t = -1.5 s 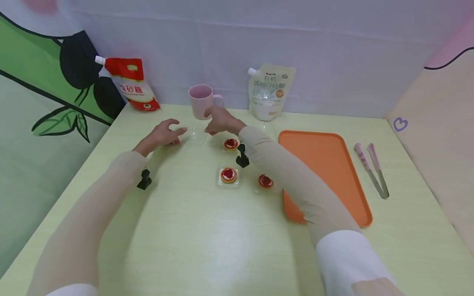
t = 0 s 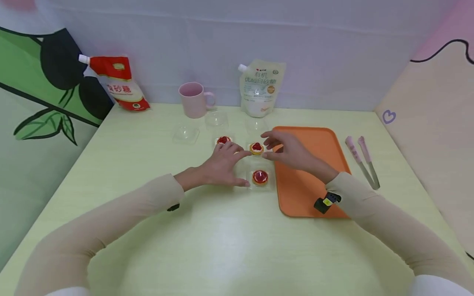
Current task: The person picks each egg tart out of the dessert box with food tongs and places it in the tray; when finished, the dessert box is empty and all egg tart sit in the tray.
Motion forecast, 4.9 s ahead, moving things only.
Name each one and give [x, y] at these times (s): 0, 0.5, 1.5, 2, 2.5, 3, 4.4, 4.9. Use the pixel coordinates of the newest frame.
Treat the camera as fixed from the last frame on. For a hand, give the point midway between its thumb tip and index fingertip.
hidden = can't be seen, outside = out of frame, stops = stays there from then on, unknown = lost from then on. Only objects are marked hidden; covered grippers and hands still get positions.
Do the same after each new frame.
left hand: [244, 168] [250, 176] [251, 176] stops
right hand: [255, 146] [257, 170] [255, 177] [255, 178] [255, 178] [256, 177] [257, 173] [260, 170]

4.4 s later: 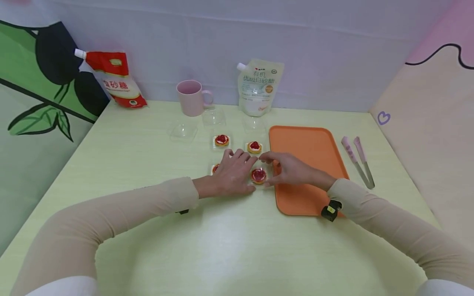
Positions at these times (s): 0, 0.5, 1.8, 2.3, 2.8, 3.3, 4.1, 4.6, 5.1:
clear plastic dome lid: [259, 173] [260, 172] [261, 153] [258, 147] [253, 139] [245, 129] [205, 128] [185, 139] [178, 150]
left hand: [250, 174] [252, 173] [251, 148] [249, 139] [241, 128] [227, 122] [185, 122] [166, 136] [162, 148]
right hand: [254, 171] [258, 169] [261, 152] [259, 144] [256, 134] [249, 124] [209, 123] [190, 135] [182, 144]

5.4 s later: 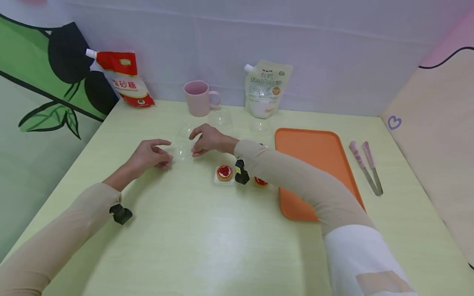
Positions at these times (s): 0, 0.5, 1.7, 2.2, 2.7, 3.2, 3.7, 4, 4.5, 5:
pink-tipped food tongs: [367, 167] [367, 167] [367, 167] [367, 167] [367, 167] [368, 164] [369, 162] [367, 158] [323, 126] [263, 130]
left hand: [167, 150] [166, 152] [160, 134] [205, 135] [219, 140] stops
right hand: [185, 146] [184, 148] [236, 103] [315, 105] [358, 136] [360, 158] [359, 158] [356, 155] [312, 127] [254, 133]

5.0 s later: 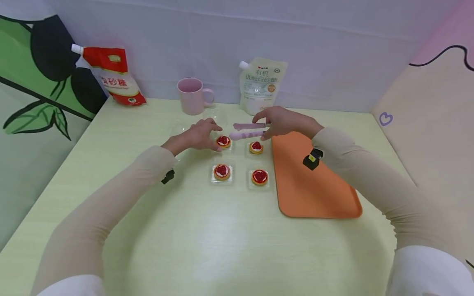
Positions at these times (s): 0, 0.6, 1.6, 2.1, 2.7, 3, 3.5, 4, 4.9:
pink-tipped food tongs: [261, 129] [245, 131] [230, 126] [230, 125] [232, 124] [234, 123] [235, 124] [244, 118] [313, 120]
egg tart with red topping: [224, 142] [224, 142] [224, 142] [224, 142] [222, 141] [223, 140] [223, 139] [229, 133] [291, 132]
right hand: [250, 132] [238, 134] [218, 123] [215, 128] [219, 128] [221, 128] [222, 129] [231, 121] [294, 122]

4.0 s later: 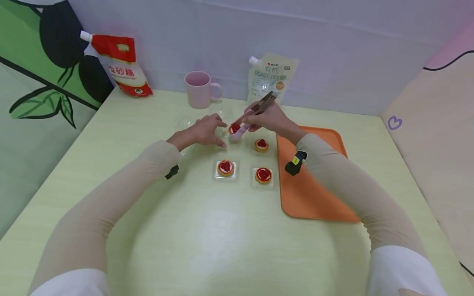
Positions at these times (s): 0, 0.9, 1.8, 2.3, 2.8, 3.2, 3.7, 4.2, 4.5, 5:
pink-tipped food tongs: [253, 114] [322, 120] [325, 128] [333, 123] [329, 123] [311, 124] [274, 134] [250, 145] [245, 147] [239, 149]
egg tart with red topping: [236, 130] [299, 132] [301, 141] stops
left hand: [220, 136] [221, 137] [221, 137] [221, 136] [222, 134] [219, 149] [216, 165] stops
right hand: [238, 117] [302, 122] [308, 128] [313, 124] [307, 123] [291, 124] [255, 137] [233, 149] [229, 154] [226, 156]

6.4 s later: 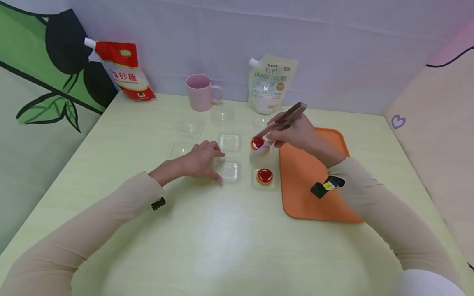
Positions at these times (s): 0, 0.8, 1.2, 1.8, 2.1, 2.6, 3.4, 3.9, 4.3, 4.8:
pink-tipped food tongs: [278, 127] [343, 121] [344, 128] [343, 128] [348, 125] [341, 122] [295, 156] [284, 161] [284, 162] [304, 153]
egg tart with red topping: [258, 144] [318, 133] [321, 140] [319, 142] [320, 142] [320, 142] [320, 142] [320, 142] [320, 142] hidden
egg tart with red topping: [264, 176] [264, 176] [264, 176] [264, 176] [264, 176] [264, 176] [264, 176] [264, 176] [265, 176] [278, 166]
left hand: [218, 167] [217, 168] [217, 168] [216, 168] [217, 167] [221, 163] [253, 175] stops
right hand: [262, 131] [324, 123] [325, 129] [325, 128] [328, 125] [319, 122] [277, 160] [267, 166] [266, 166] [285, 155]

